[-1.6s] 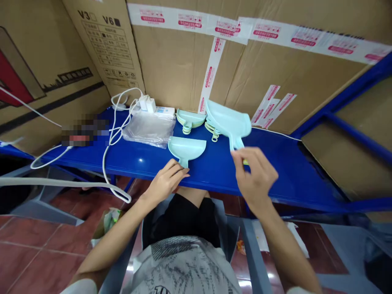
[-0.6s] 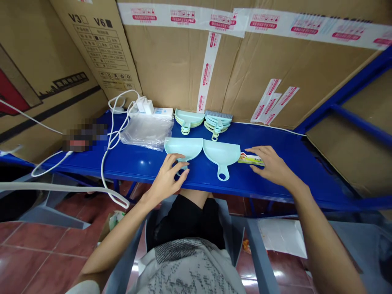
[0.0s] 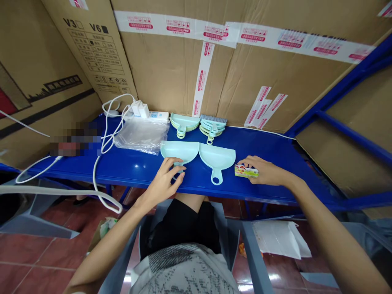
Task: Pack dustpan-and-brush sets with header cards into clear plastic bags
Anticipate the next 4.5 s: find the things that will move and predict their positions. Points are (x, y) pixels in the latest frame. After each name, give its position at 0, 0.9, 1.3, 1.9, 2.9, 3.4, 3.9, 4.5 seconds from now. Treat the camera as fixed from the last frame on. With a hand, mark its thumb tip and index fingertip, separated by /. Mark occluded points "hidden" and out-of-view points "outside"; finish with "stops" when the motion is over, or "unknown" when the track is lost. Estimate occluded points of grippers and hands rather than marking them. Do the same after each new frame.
stack of yellow-green header cards: (247, 171) (256, 165) stops
left hand: (183, 172)/(187, 170) (183, 170)/(186, 166) (178, 163)/(182, 159) (157, 147)/(156, 146) (156, 123)/(152, 121) unknown
right hand: (253, 179)/(238, 166) (214, 181)/(209, 160) (218, 181)/(209, 163) (223, 132)/(219, 134) (233, 125)/(229, 127) (224, 128)/(220, 130) (228, 128)/(224, 130) (212, 138)/(211, 133)

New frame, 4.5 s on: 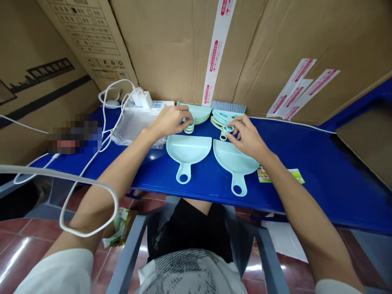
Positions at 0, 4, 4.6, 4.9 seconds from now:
light blue hand brush: hidden hidden (226, 117) (227, 105)
light blue hand brush: (228, 114) (227, 114) (228, 112) (231, 96)
left hand: (190, 121)/(190, 123) (184, 87)/(179, 97) (186, 112)/(185, 117) (176, 103)/(173, 107)
right hand: (227, 134)/(225, 128) (229, 124)/(234, 118) (234, 120)/(233, 121) (239, 121)/(236, 124)

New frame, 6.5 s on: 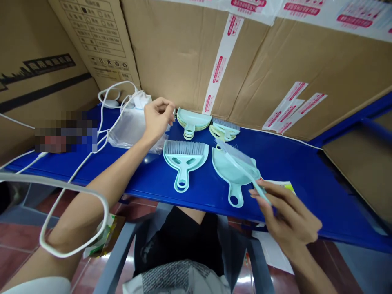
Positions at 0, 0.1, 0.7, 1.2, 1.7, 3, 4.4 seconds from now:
light blue dustpan: (233, 170) (233, 170) (236, 170) (249, 137) (207, 103) (196, 98) (206, 113)
light blue hand brush: (239, 162) (240, 171) (237, 169) (255, 89) (210, 90) (197, 97) (205, 111)
left hand: (174, 104)/(174, 109) (177, 106)/(176, 111) (184, 110)/(181, 116) (197, 118)/(197, 126) (173, 89)/(197, 109) (182, 105)/(183, 108) (198, 123)/(196, 118)
right hand: (256, 191)/(253, 194) (249, 199)/(245, 202) (241, 197)/(234, 187) (290, 83)/(287, 81) (232, 113)/(220, 108) (210, 107)/(204, 99) (253, 155)/(256, 142)

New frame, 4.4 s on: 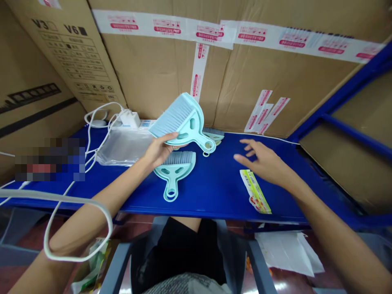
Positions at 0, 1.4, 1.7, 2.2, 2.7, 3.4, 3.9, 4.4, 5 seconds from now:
light blue dustpan: (175, 170) (175, 170) (175, 170) (175, 170) (175, 170) (175, 170) (188, 144) (197, 142) (199, 143)
light blue dustpan: (184, 125) (202, 136) (206, 154) (220, 178) (223, 175) stops
light blue hand brush: (175, 168) (175, 168) (175, 168) (175, 168) (175, 168) (175, 168) (187, 141) (197, 140) (202, 143)
light blue hand brush: (181, 123) (204, 137) (206, 153) (220, 177) (223, 173) stops
left hand: (179, 134)/(178, 129) (187, 144)/(186, 135) (187, 152)/(192, 142) (185, 140)/(185, 137) (184, 143)/(185, 142) (172, 136)/(175, 135) (160, 128)/(159, 125) (183, 139)/(182, 132) (190, 143)/(184, 129)
right hand: (233, 157)/(235, 145) (216, 151)/(216, 156) (225, 139)/(221, 140) (227, 163)/(227, 156) (226, 164)/(232, 159) (166, 201)/(156, 179) (213, 150)/(205, 142) (222, 152)/(215, 150) (216, 151)/(215, 153)

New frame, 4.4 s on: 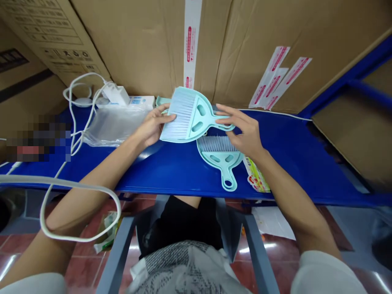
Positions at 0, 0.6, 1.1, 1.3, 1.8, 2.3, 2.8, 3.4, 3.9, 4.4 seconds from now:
light blue dustpan: (194, 119) (195, 119) (184, 127) (167, 151) (171, 156) stops
light blue hand brush: (194, 117) (198, 119) (186, 127) (167, 150) (171, 154) stops
left hand: (177, 115)/(176, 108) (184, 119)/(178, 104) (170, 120)/(172, 108) (161, 135)/(168, 122) (170, 139)/(173, 130) (173, 131)/(171, 122) (172, 129)/(172, 125) stops
right hand: (222, 129)/(214, 126) (214, 128)/(214, 131) (222, 121)/(213, 131) (226, 115)/(221, 127) (216, 145)/(211, 133) (227, 176)/(210, 141) (202, 131)/(203, 125) (206, 131)/(203, 132) (206, 131)/(201, 131) (207, 131)/(202, 128)

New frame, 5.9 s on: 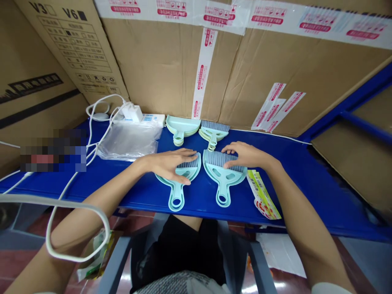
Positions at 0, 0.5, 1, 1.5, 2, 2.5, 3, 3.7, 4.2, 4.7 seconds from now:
yellow-green header card: hidden hidden hidden (262, 192) (260, 192) (256, 165) (212, 137) (212, 156) (215, 163) (216, 156)
left hand: (187, 184)/(199, 158) (187, 183)/(200, 156) (186, 184)/(202, 160) (186, 183)/(204, 159) (194, 166)/(203, 153) (191, 135)/(190, 141) (192, 138)/(195, 132) (199, 153)/(201, 144) (200, 149)/(201, 141) (198, 148)/(199, 142)
right hand: (222, 163)/(221, 152) (223, 174)/(218, 157) (224, 172)/(222, 157) (254, 180)/(254, 168) (258, 173)/(257, 171) (271, 151)/(271, 148) (226, 140)/(234, 138) (217, 156)/(219, 153) (209, 158)/(206, 145) (214, 155)/(213, 133)

